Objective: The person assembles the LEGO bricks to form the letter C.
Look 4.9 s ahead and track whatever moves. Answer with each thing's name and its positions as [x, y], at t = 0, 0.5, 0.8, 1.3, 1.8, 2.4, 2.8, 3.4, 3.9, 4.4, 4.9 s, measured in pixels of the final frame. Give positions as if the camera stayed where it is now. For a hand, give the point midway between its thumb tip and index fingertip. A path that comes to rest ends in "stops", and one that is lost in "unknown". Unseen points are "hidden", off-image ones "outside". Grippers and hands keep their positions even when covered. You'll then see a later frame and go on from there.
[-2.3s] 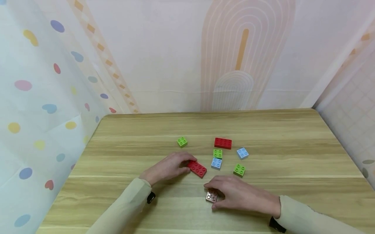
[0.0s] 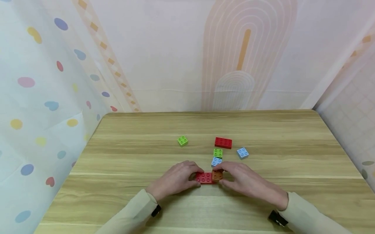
left hand: [194, 177] [194, 178] [194, 178] [194, 178] [194, 178] [188, 161] [182, 146] [178, 136] [177, 136] [176, 140] [177, 143]

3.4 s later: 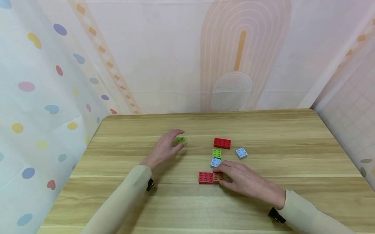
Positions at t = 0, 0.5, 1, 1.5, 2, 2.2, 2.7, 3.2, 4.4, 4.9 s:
lime green 2x2 brick: [181, 141] [181, 141] [182, 141] [183, 144] [187, 149] [189, 151] [193, 155] [196, 163] [197, 175] [200, 176]
left hand: [177, 137] [176, 138] [176, 141] [177, 144] [181, 148] [182, 151] [186, 155] [189, 162] [191, 175] [192, 175]

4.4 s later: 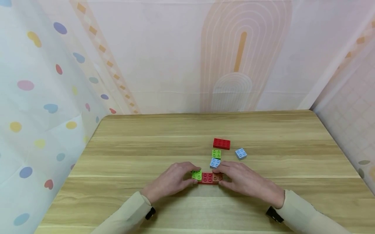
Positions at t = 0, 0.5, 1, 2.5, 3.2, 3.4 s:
right hand: [206, 178] [206, 178] [207, 175] [228, 170] [228, 167] [227, 164]

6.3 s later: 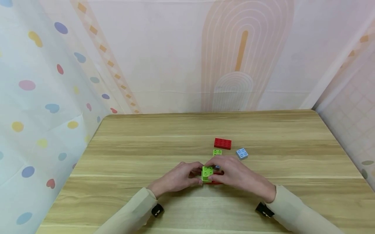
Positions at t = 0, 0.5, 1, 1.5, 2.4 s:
red 2x4 brick: [214, 183] [215, 175] [216, 175] [215, 175] [216, 180]

